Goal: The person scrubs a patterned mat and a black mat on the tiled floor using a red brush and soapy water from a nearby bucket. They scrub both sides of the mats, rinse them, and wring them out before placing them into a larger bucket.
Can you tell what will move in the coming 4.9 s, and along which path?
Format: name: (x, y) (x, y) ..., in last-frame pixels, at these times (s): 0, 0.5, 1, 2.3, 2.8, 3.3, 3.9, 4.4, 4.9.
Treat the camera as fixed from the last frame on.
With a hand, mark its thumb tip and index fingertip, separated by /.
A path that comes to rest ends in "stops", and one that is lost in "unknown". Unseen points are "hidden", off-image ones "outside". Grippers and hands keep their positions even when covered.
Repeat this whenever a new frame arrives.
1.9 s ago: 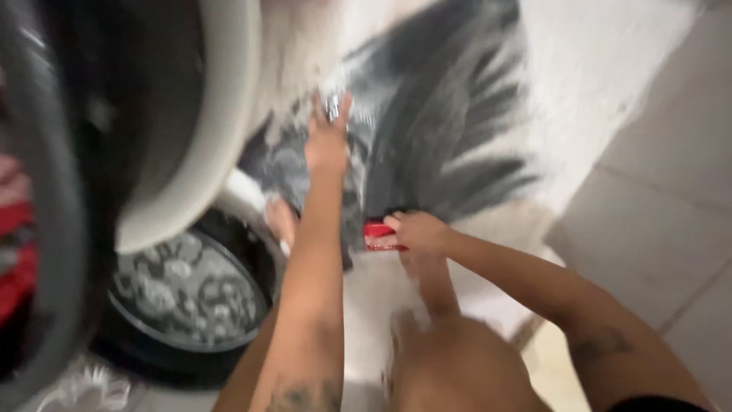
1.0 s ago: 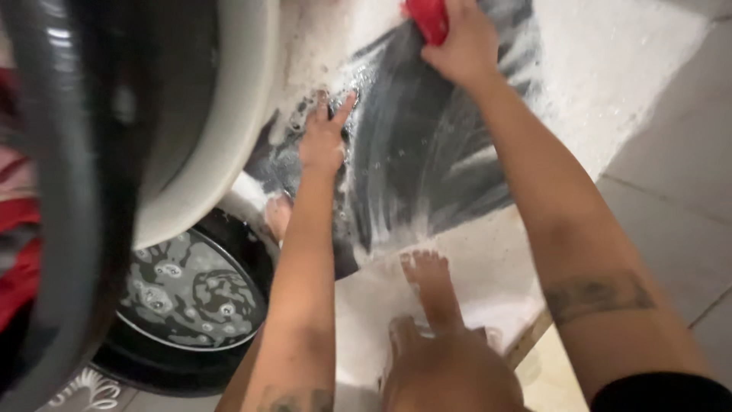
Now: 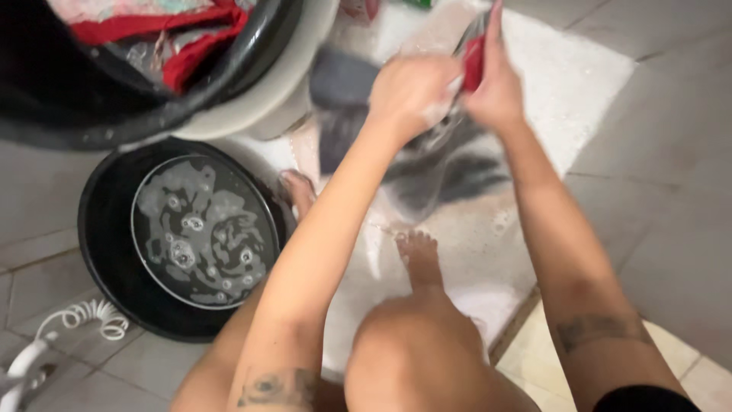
black mat: (417, 137) (389, 76) (337, 200) (424, 123) (439, 131) (451, 138) (453, 135) (448, 145) (449, 141)
red scrub brush: (472, 64) (527, 166) (454, 236) (505, 153) (383, 197) (389, 186) (394, 163) (445, 107) (487, 87)
left hand: (448, 87)/(451, 80) (480, 141)/(489, 136) (363, 217)/(381, 210) (356, 211)/(335, 209) (354, 207)/(348, 209) (348, 202)/(344, 201) (347, 201)/(340, 201) (345, 203)/(343, 199) (344, 197)/(338, 195)
right hand: (450, 91)/(494, 7) (506, 150)/(479, 89) (414, 237)/(381, 183) (492, 137)/(528, 112) (387, 205)/(381, 184) (398, 174)/(395, 178) (392, 169)/(392, 154) (437, 111)/(439, 101) (472, 93)/(475, 74)

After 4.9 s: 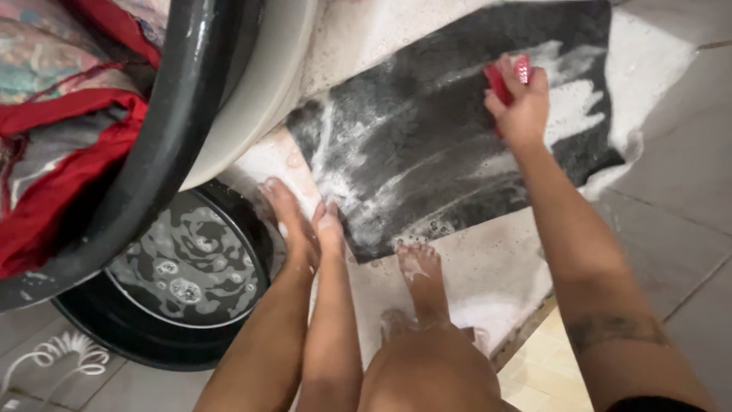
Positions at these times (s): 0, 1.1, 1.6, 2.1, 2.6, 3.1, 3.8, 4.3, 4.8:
black mat: (452, 132) (457, 139) (462, 145) (456, 140) (429, 142) (467, 288) (550, 250) (494, 118) (476, 109)
red scrub brush: (507, 84) (519, 68) (487, 57) (451, 128) (545, 111) hidden hidden hidden hidden
left hand: (333, 201)/(327, 197) (313, 174)/(316, 167) (308, 182)/(314, 176) (303, 168)/(304, 180) (303, 160)/(276, 172) (648, 219)/(672, 125) (364, 92)/(319, 14) (348, 20)/outside unknown
right hand: (488, 90)/(494, 67) (498, 97)/(517, 61) (468, 91)/(485, 59) (446, 164)/(454, 147) (508, 128)/(537, 91) (556, 140)/outside unknown

